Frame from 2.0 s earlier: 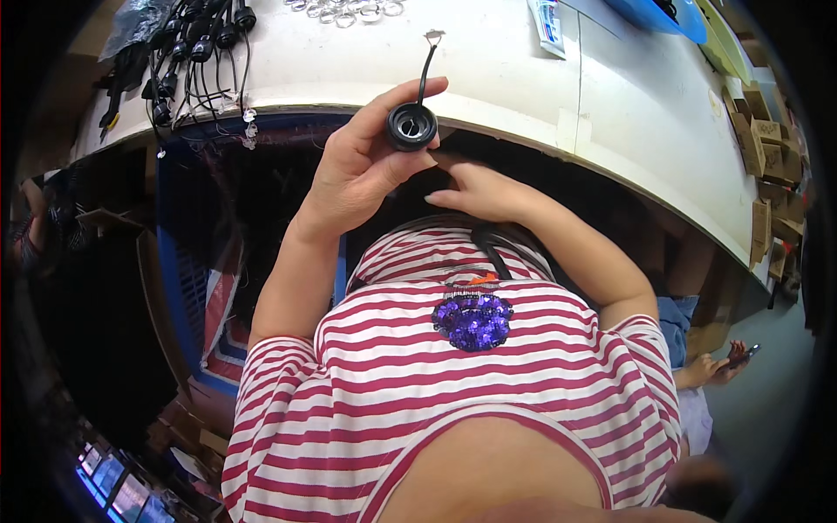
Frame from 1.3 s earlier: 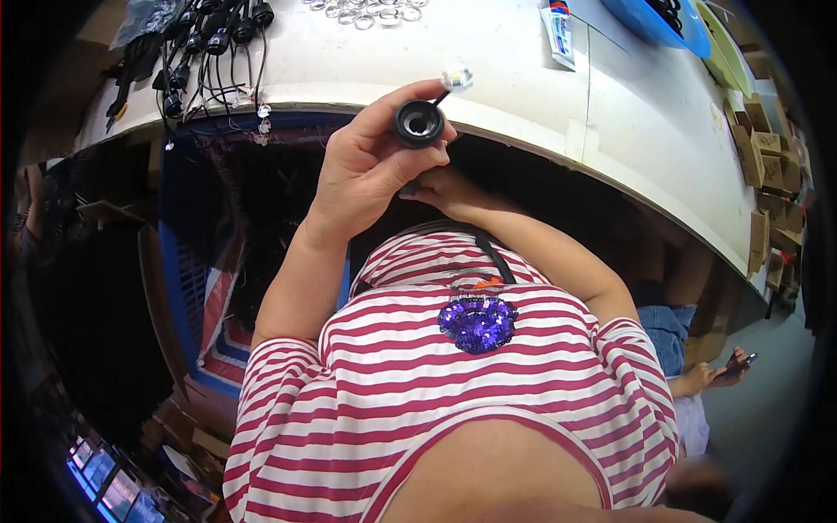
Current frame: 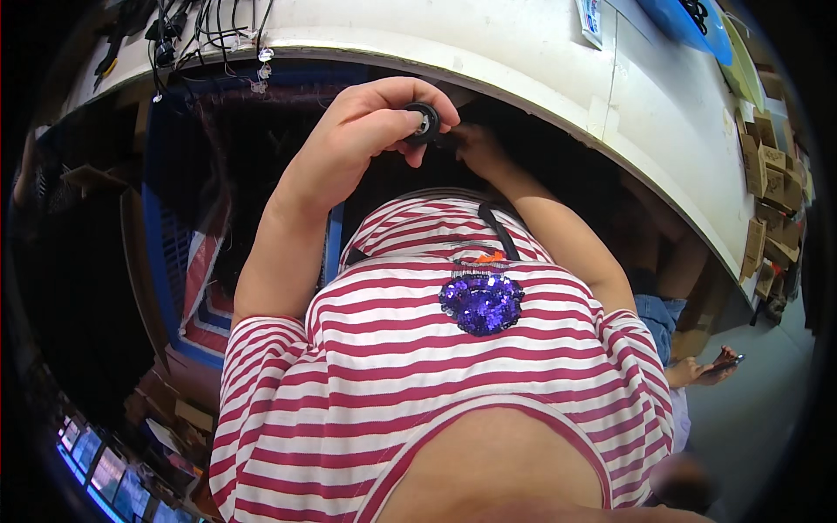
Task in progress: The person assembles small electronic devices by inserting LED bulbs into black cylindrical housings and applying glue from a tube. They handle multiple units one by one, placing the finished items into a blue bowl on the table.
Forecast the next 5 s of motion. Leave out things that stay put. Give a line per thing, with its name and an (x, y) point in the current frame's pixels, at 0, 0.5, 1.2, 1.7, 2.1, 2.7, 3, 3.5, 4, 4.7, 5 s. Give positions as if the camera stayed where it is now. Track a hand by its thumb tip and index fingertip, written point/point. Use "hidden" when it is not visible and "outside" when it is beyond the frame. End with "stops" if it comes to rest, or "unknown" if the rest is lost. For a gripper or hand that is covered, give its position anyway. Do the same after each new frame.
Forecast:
black gooseneck lamp with cable: (422, 124) (421, 77) (354, 7) (434, 28) (505, 64) (514, 59) (517, 55) (502, 48) (478, 61) (474, 91) (477, 96)
small clear lens: hidden hidden outside (468, 1) (505, 61) (452, 66) (455, 67) (452, 62) (455, 62) hidden hidden
black ring cap: hidden hidden hidden hidden hidden hidden (683, 5) outside (531, 25) (504, 83) (508, 92)
left hand: (417, 117)/(449, 119) (434, 97)/(440, 58) (386, 53)/(391, 4) (435, 63)/(453, 50) (481, 100)/(489, 89) (462, 100)/(470, 78) (466, 89)/(465, 78) (465, 82)/(459, 76) (458, 90)/(469, 72) (474, 115)/(479, 100) (484, 119)/(485, 101)
right hand: (454, 146)/(436, 134) (440, 166)/(434, 164) outside (475, 16)/outside (521, 79)/(503, 42) (659, 9)/outside (664, 14)/(664, 7) outside (519, 39)/(510, 7) (506, 101)/(490, 57) (506, 112)/(499, 64)

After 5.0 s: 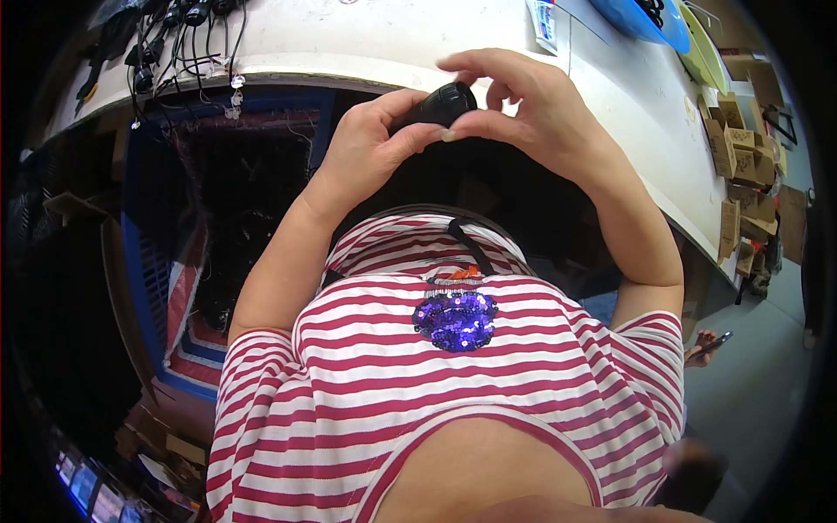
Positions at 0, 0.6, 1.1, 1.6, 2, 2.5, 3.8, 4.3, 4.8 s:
black gooseneck lamp with cable: (432, 110) (443, 112) (453, 110) outside hidden (745, 157) (780, 140) stops
black gooseneck lamp with cable: hidden hidden hidden hidden hidden hidden (149, 30) hidden (187, 0)
black ring cap: (455, 102) (464, 101) (475, 101) outside hidden hidden (713, 82) stops
left hand: (444, 132)/(444, 115) (455, 136)/(452, 117) (461, 135)/(451, 115) (356, 14)/(408, 12) outside (408, 69)/(421, 41) outside unknown
right hand: (463, 123)/(455, 78) (466, 122)/(477, 86) (471, 114)/(479, 99) (429, 172)/(419, 158) (610, 180)/(582, 118) unknown

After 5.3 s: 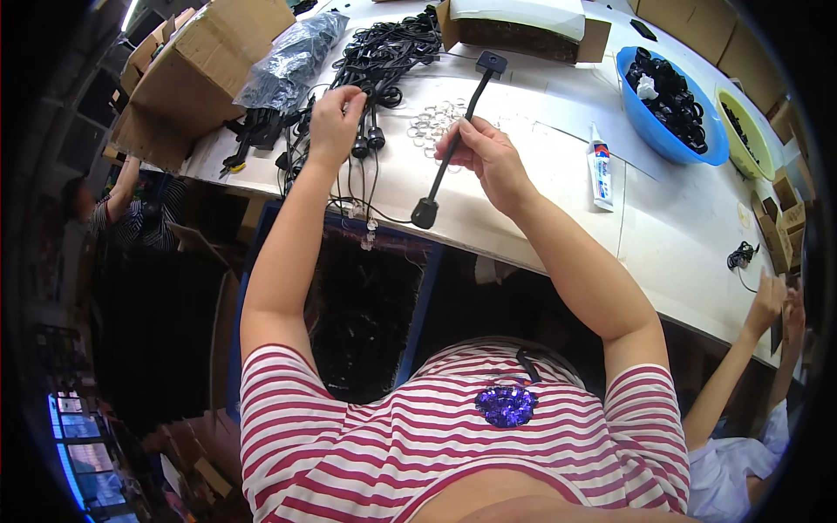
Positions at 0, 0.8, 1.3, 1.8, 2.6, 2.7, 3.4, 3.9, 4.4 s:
black gooseneck lamp with cable: (455, 141) (477, 139) (411, 177) (396, 201) (473, 227) (467, 220) (486, 281) (551, 365) (537, 360)
left hand: (363, 98)/(358, 95) (268, 33)/(279, 29) (265, 48)/(268, 41) (374, 200)/(376, 185) (456, 252)/(484, 210) (457, 256)/(482, 211) (486, 363)/(521, 304) (554, 380)/(567, 352) (544, 368)/(555, 340)
right hand: (463, 120)/(449, 131) (480, 119)/(464, 129) (405, 121)/(397, 138) (396, 219)/(388, 192) (547, 339)/(544, 330) (548, 335)/(542, 327) (544, 360)/(539, 352) (561, 355)/(557, 340) (541, 341)/(541, 334)

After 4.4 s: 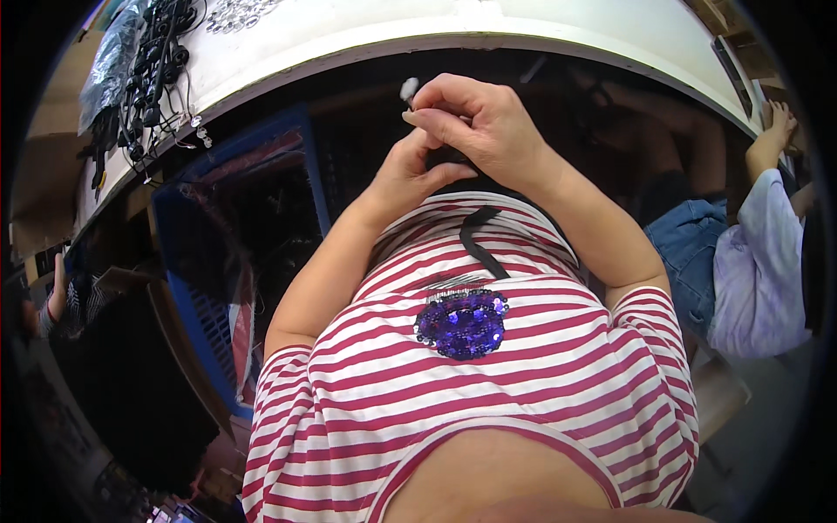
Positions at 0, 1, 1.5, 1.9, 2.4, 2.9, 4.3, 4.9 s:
black gooseneck lamp with cable: (442, 156) (420, 118) (420, 114) (420, 115) (422, 119) (418, 115) (405, 96) (401, 101)
left hand: (464, 168)/(461, 129) (406, 134)/(407, 105) (410, 125)/(398, 100) (405, 117)/(407, 106) (409, 125)/(409, 120) (397, 116)/(411, 112) (396, 98)/(404, 98) (391, 97)/(402, 106)
right hand: (423, 118)/(420, 113) (428, 117)/(426, 112) (435, 122)/(439, 124) (429, 113)/(436, 121) (434, 115)/(439, 122) (431, 114)/(426, 115) (433, 107)/(423, 96) (429, 111)/(416, 107)

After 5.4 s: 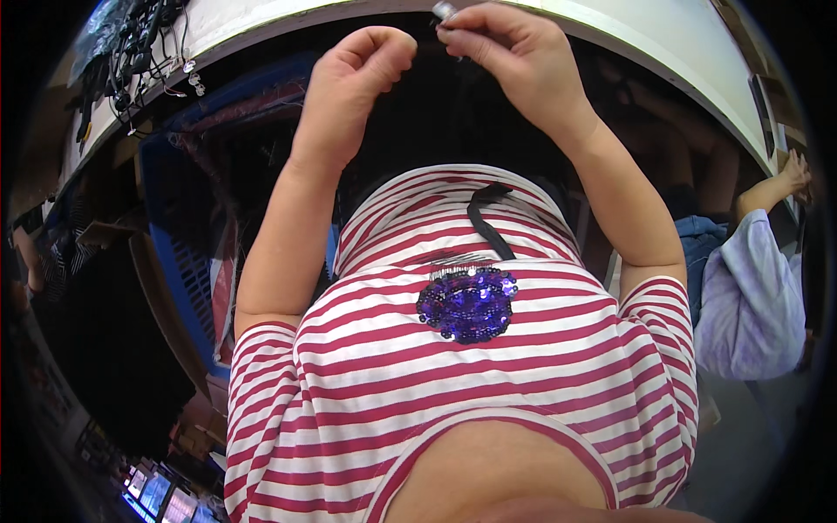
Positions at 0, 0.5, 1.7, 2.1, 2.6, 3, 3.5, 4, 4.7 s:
black gooseneck lamp with cable: (447, 16) (386, 46) (392, 78) (398, 90) (399, 88) (390, 76) (395, 93) (397, 98) (388, 63)
white glue tube: hidden outside (467, 102) (469, 122) (466, 128) (527, 127) (526, 149) (526, 176) (567, 69)
left hand: (415, 61)/(415, 44) (413, 43)/(405, 39) (452, 82)/(448, 66) (461, 103)/(453, 86) (460, 102)/(450, 91) (446, 100)/(443, 66) (441, 116)/(442, 87) (432, 117)/(439, 93) (436, 87)/(435, 60)
right hand: (457, 38)/(447, 30) (452, 76)/(436, 67) (460, 75)/(473, 80) (450, 95)/(475, 100) (451, 91)/(476, 100) (496, 77)/(508, 111) (472, 93)/(467, 134) (444, 113)/(476, 146) (494, 20)/(501, 66)

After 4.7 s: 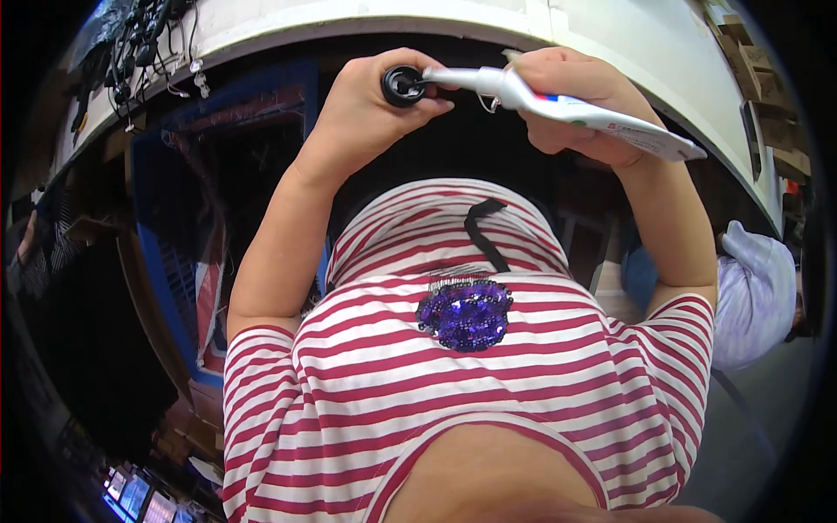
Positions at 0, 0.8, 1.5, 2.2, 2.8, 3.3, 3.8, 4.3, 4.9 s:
black gooseneck lamp with cable: (403, 85) (391, 55) (388, 40) (418, 102) (397, 115) (382, 109) (398, 127) (400, 140) (417, 125)
white glue tube: (582, 115) outside outside outside hidden hidden hidden hidden hidden
left hand: (448, 113)/(449, 86) (426, 80)/(416, 29) (431, 44)/outside (436, 131)/(441, 74) (414, 135)/(421, 90) (416, 123)/(418, 85) (389, 116)/(430, 101) (399, 136)/(428, 125) (409, 145)/(446, 106)
right hand: (518, 59)/(518, 103) outside (416, 159)/(415, 161) (418, 152)/(415, 142) (424, 158)/(414, 152) (427, 159)/(419, 153) (426, 159)/(417, 155) (425, 156)/(417, 152) (429, 151)/(423, 147)

